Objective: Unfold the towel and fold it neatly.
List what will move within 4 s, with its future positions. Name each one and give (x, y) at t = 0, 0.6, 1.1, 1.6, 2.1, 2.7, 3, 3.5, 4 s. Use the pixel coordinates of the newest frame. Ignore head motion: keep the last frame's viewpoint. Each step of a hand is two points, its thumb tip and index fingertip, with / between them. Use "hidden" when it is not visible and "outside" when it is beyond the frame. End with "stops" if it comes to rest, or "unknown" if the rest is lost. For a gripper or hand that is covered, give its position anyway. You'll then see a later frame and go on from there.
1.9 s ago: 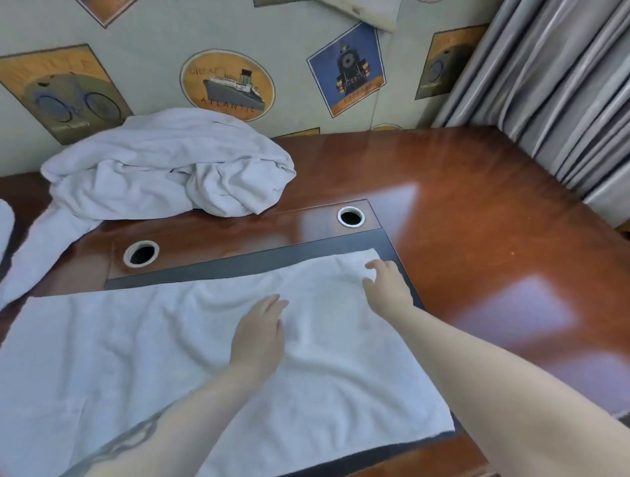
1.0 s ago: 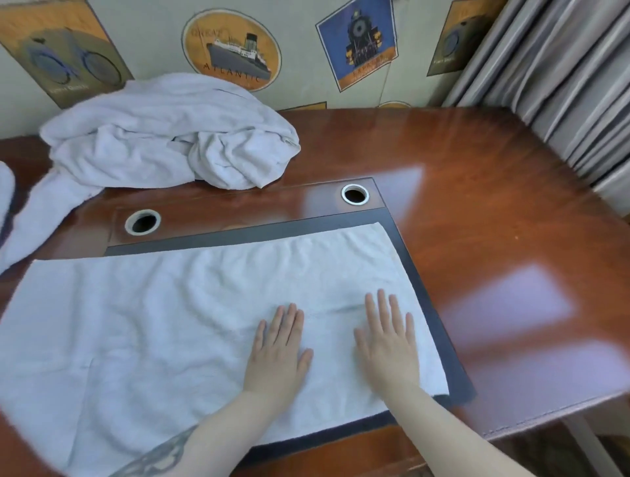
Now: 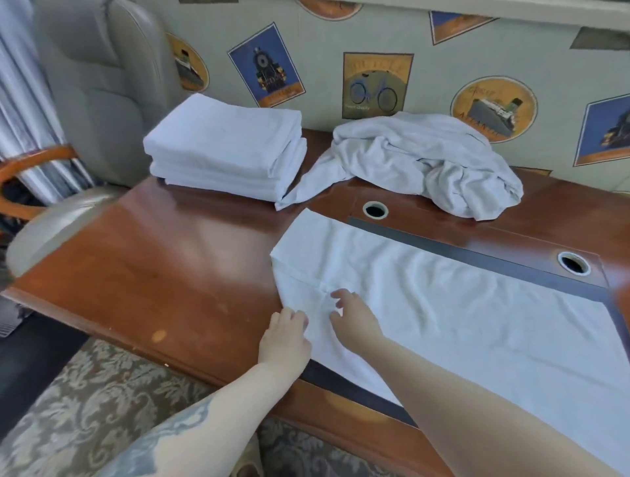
small white hand towel: (433, 325) (382, 314) (402, 312) stops
left hand: (300, 332)/(308, 318) (231, 273)/(241, 265) (303, 268)/(304, 242) (346, 252)/(344, 228) (358, 263)/(356, 238) (374, 268)/(373, 244) (402, 299)/(406, 273) (382, 326)/(395, 303) (393, 351)/(411, 325)
right hand: (335, 309)/(332, 292) (218, 314)/(218, 316) (268, 324)/(294, 295) (348, 281)/(360, 261) (376, 274)/(385, 256) (496, 295)/(516, 281) (439, 330)/(458, 311) (419, 371)/(454, 363) (454, 377)/(485, 364)

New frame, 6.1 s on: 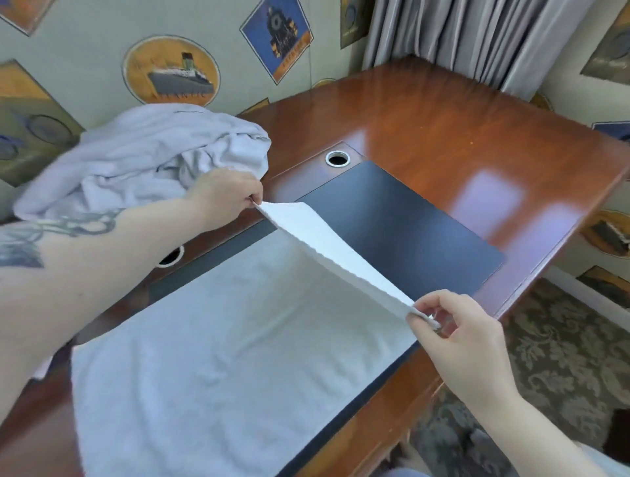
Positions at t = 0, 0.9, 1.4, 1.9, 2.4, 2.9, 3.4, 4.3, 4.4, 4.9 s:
small white hand towel: (246, 334) (262, 347) (264, 344) (257, 339) (257, 339) (257, 339) (251, 340) (246, 341) (248, 340) (265, 354)
right hand: (412, 318)/(413, 318) outside outside (250, 412)/(247, 367) (303, 389)/(297, 342) (352, 360)/(360, 316) (357, 361)/(364, 359) (332, 331)/(335, 329) (316, 313)/(318, 313) (292, 266)/(288, 256)

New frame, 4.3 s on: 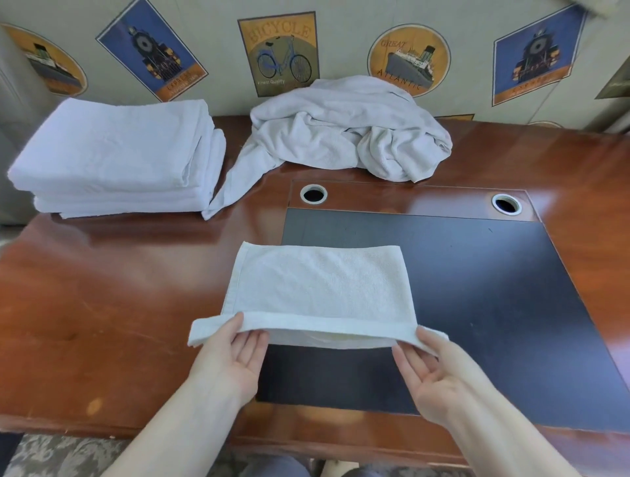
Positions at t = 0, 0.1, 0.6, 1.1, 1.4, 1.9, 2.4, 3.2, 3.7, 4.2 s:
small white hand towel: (320, 295) (321, 295) (325, 316) (325, 323) (323, 319) (322, 305) (322, 296) (315, 283) (320, 280) (322, 269)
left hand: (250, 315)/(253, 319) (254, 292)/(255, 298) (255, 256)/(260, 247) (270, 262)/(260, 255) (267, 258)/(259, 257) (258, 245)/(253, 247) (253, 233)/(241, 238) (278, 266)/(271, 244) (251, 308)/(242, 296) (289, 286)/(287, 284)
right hand: (406, 331)/(410, 330) (403, 308)/(404, 309) (403, 263)/(405, 253) (389, 263)/(402, 258) (390, 263)/(403, 255) (403, 243)/(409, 249) (400, 242)/(410, 247) (347, 271)/(357, 245) (413, 318)/(421, 324) (361, 290)/(363, 293)

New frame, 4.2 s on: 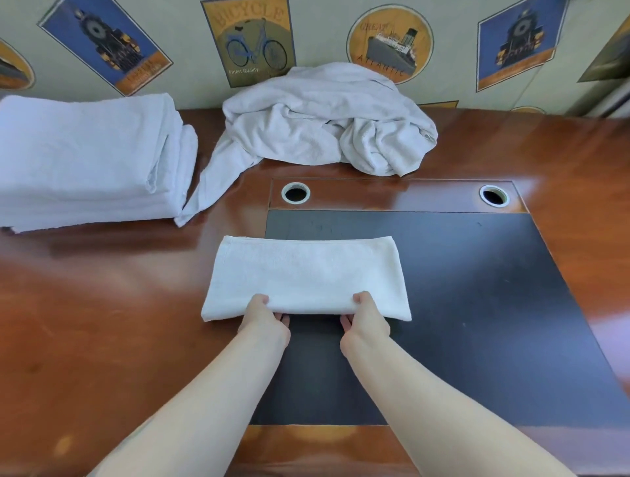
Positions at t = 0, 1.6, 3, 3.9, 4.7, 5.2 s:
small white hand towel: (308, 276) outside (112, 161) (106, 153) stops
large white bath towel: (379, 126) (379, 126) (379, 126) (379, 126) (381, 131) (383, 187)
left hand: (273, 299)/(271, 295) outside (57, 136)/(53, 115) (76, 152)/(67, 128) (325, 189)/(324, 176) (352, 198)/(348, 189)
right hand: (350, 298)/(353, 301) outside/(39, 7) (71, 144)/(79, 121) (107, 167)/(115, 141) (354, 165)/(355, 152) (377, 211)/(378, 203)

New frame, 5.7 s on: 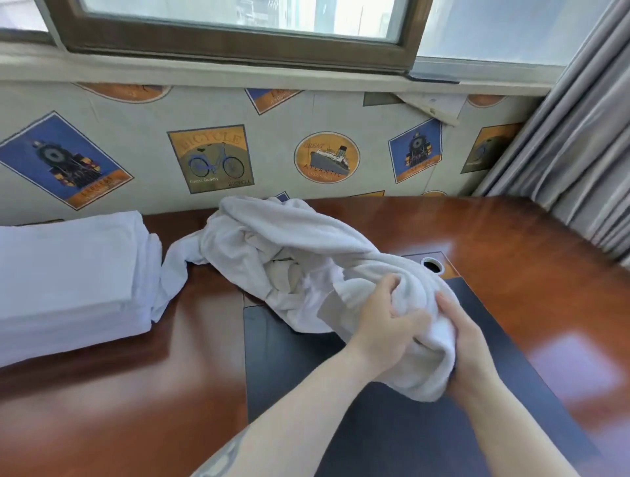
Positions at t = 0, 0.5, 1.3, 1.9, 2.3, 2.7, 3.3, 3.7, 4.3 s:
large white bath towel: (399, 315) (410, 453) (443, 387) (383, 326) (340, 275) (330, 264) (353, 282) (404, 348) (439, 358)
crumpled white towel: (261, 266) (261, 266) (261, 266) (275, 249) (247, 218) (244, 205) (262, 219) stops
left hand: (431, 316)/(413, 303) (410, 401)/(411, 411) (386, 366)/(372, 369) (343, 312)/(313, 291) (306, 248)/(287, 231) (301, 229)/(286, 213) (317, 270)/(302, 256) (360, 349)/(337, 317) (266, 317)/(282, 303)
right hand: (432, 291)/(409, 294) (416, 404)/(406, 381) (449, 362)/(450, 315) (351, 359)/(350, 308) (312, 275)/(321, 247) (305, 251)/(315, 229) (323, 301)/(336, 269) (386, 365)/(377, 337) (592, 276)/(579, 265)

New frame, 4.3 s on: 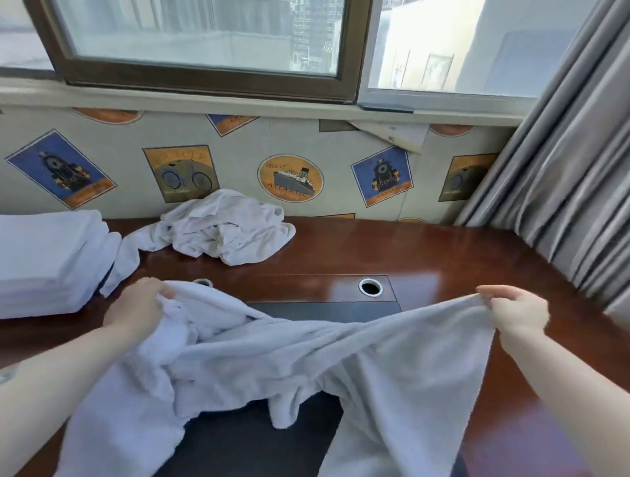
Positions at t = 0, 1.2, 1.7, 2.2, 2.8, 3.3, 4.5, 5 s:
large white bath towel: (295, 364) (410, 341) (424, 327) (411, 336) (438, 365) (431, 354) (431, 348) (361, 311)
left hand: (146, 302)/(170, 294) (411, 324)/(407, 327) (433, 329)/(437, 309) (403, 397)/(413, 353) (389, 438)/(381, 373) (299, 403)/(265, 361) (320, 338)/(329, 348) (238, 281)/(230, 287)
right hand: (489, 305)/(480, 292) (524, 358)/(520, 352) (450, 372)/(454, 353) (492, 415)/(479, 393) (410, 395)/(398, 389) (387, 374)/(374, 367) (366, 351)/(360, 373) (299, 272)/(302, 262)

